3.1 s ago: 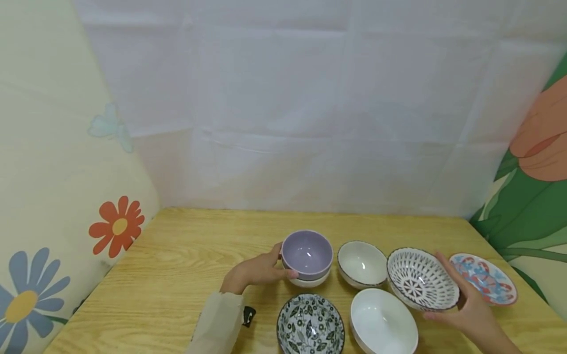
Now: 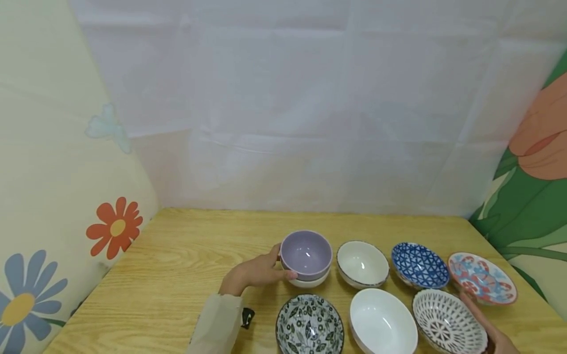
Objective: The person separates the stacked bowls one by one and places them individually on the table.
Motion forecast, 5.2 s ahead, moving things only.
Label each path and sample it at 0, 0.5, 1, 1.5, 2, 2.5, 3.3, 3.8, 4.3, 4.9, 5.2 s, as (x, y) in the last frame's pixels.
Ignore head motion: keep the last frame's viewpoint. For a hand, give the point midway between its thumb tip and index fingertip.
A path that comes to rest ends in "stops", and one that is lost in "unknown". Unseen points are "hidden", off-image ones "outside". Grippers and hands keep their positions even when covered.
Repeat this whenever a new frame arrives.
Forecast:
white bowl with black geometric pattern: hidden hidden (446, 325) (424, 314) stops

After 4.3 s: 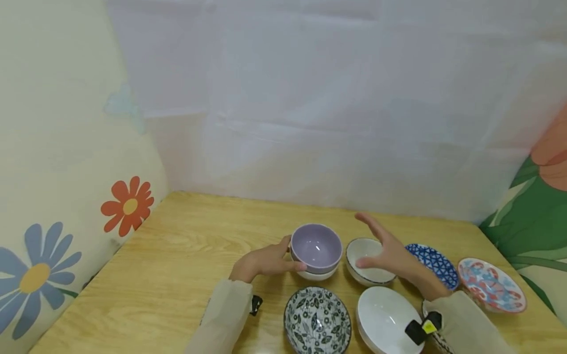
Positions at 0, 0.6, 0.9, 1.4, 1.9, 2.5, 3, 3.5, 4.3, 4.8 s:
purple bowl: (316, 248) (316, 248) (316, 248) (316, 248) (316, 248) (316, 247) (321, 246) (338, 243) (376, 248) (400, 255)
right hand: (347, 237) (326, 239) (322, 241) (315, 246) (313, 248) (313, 246) (318, 243) (335, 241) (372, 246) (398, 254)

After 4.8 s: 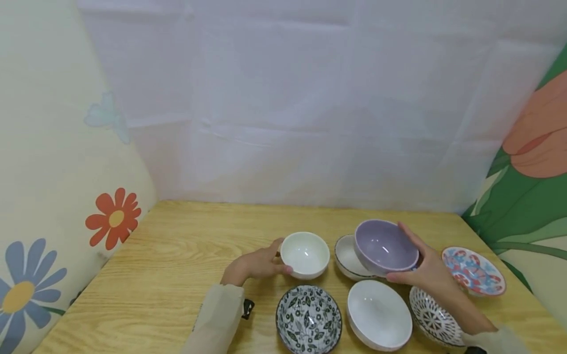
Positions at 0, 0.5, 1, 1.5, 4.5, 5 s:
purple bowl: (385, 248) (409, 255) (437, 263) (464, 275) hidden (511, 322)
right hand: (384, 247) (407, 254) (437, 262) (465, 275) unknown

